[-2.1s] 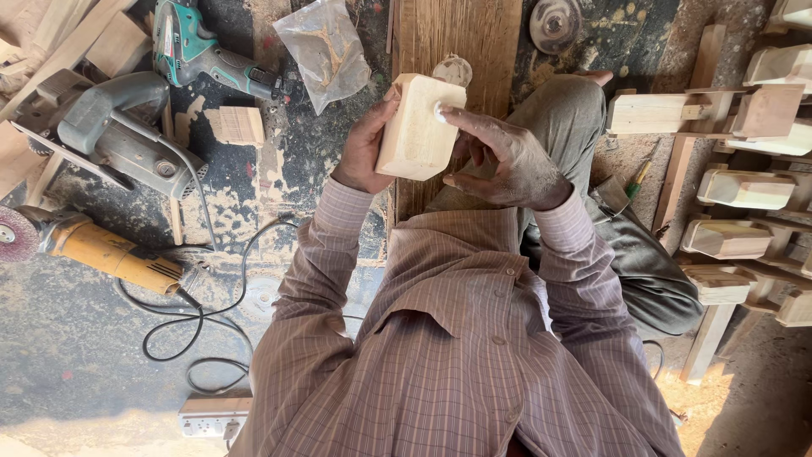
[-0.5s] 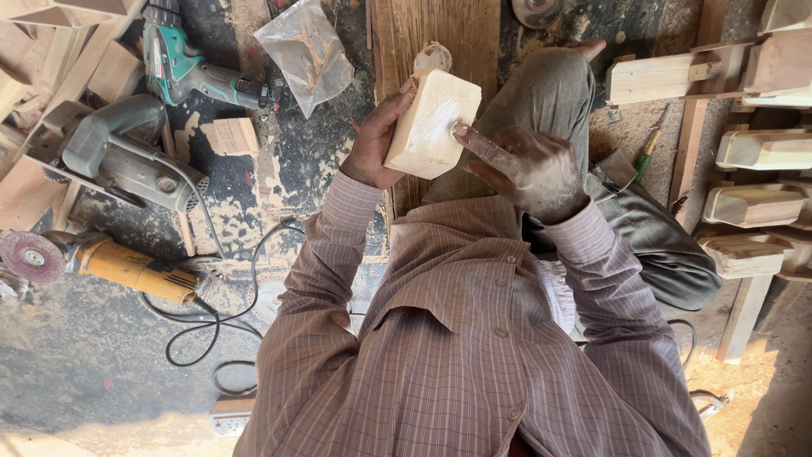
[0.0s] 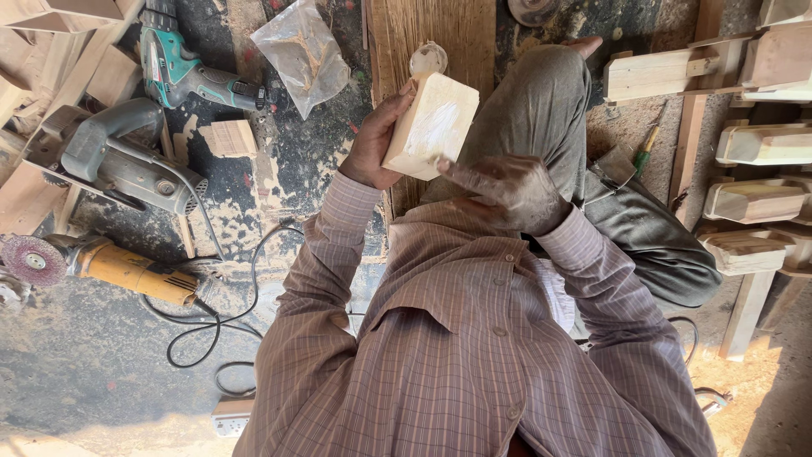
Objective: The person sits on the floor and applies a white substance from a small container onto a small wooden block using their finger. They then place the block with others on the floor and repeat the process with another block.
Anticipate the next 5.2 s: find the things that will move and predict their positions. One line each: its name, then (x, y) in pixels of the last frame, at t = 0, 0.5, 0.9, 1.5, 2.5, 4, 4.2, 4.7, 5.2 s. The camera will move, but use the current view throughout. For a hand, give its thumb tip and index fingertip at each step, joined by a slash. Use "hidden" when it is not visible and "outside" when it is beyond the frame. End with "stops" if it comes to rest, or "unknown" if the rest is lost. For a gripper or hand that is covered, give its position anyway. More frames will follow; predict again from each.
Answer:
small chamfered wooden block: (431, 126) (360, 117) (348, 132) (346, 130) (380, 127) (429, 140) (436, 133) (472, 112) (605, 105)
left hand: (402, 93)/(432, 84) (318, 92)/(353, 69) (310, 112)/(333, 90) (308, 110)/(333, 88) (347, 102)/(375, 82) (409, 106)/(432, 105) (417, 100)/(441, 103) (447, 89)/(475, 76) (607, 110)/(601, 74)
right hand: (452, 198)/(442, 155) (448, 120)/(463, 72) (421, 100)/(429, 64) (421, 95)/(433, 60) (436, 119)/(403, 100) (490, 107)/(481, 66) (509, 119)/(487, 94) (532, 142)/(609, 87) (612, 166)/(700, 144)

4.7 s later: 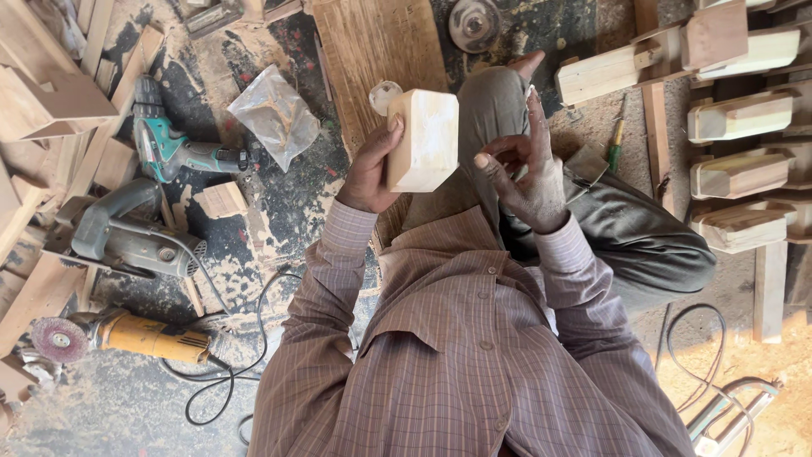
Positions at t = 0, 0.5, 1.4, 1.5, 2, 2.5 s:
small chamfered wooden block: (422, 141) (537, 113) (605, 104) (610, 102) (612, 79) (600, 79)
left hand: (393, 125)/(420, 109) (532, 119)/(527, 87) (616, 113)/(604, 121) (614, 119)/(589, 121) (596, 116)/(556, 104) (602, 106)/(568, 88)
right hand: (482, 158)/(541, 96) (556, 168)/(641, 132) (608, 143)/(627, 120) (607, 138)/(652, 107) (617, 101)/(631, 30) (620, 85)/(614, 32)

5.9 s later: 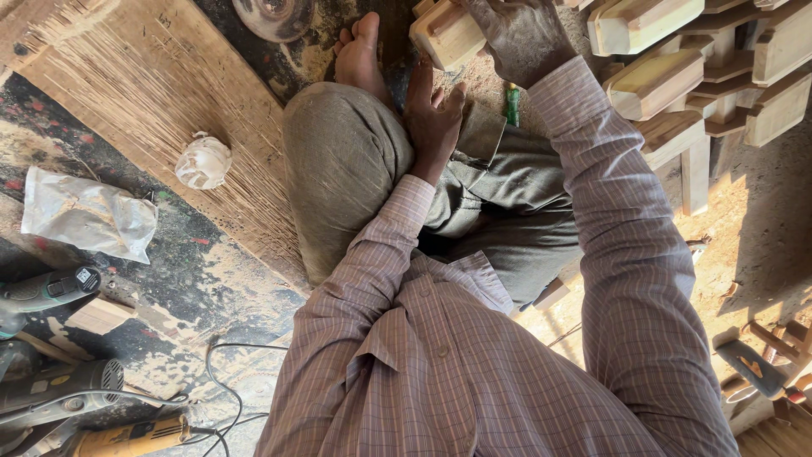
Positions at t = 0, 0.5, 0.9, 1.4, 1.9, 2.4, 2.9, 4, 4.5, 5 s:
left hand: (467, 76)/(426, 38) (463, 78)/(428, 43) (458, 78)/(421, 43) (459, 82)/(432, 53) (459, 84)/(425, 56) (462, 86)/(436, 60) (464, 88)/(435, 62) (443, 93)/(410, 51) (452, 82)/(421, 41) (443, 79)/(415, 54)

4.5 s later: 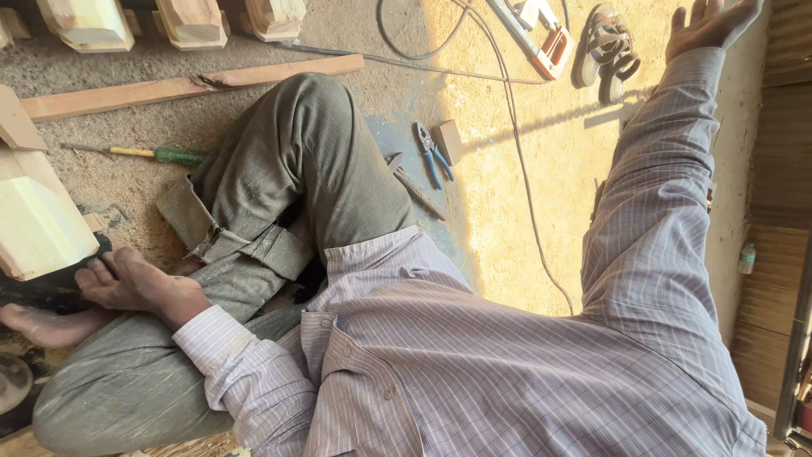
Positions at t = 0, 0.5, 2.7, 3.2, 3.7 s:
left hand: (111, 239)/(61, 254) (108, 245)/(70, 268) (86, 235)/(30, 266) (91, 234)/(37, 267) (102, 231)/(52, 263)

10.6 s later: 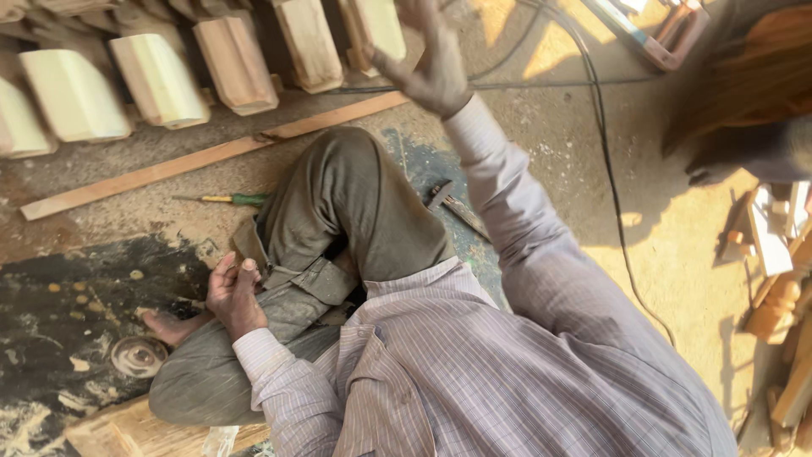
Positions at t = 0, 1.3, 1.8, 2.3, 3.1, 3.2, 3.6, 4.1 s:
left hand: (249, 259)/(231, 251) (246, 255)/(214, 261) (221, 264)/(212, 261) (231, 270)/(215, 262) (217, 277)/(211, 268) (222, 275)/(211, 266) (234, 270)/(213, 266) (233, 264)/(210, 264)
right hand: (371, 74)/(405, 4) (672, 222)/(680, 240) (582, 198)/(601, 200) (548, 189)/(574, 178) (513, 182)/(539, 161) (510, 180)/(538, 160) (501, 173)/(526, 152) (494, 174)/(517, 149)

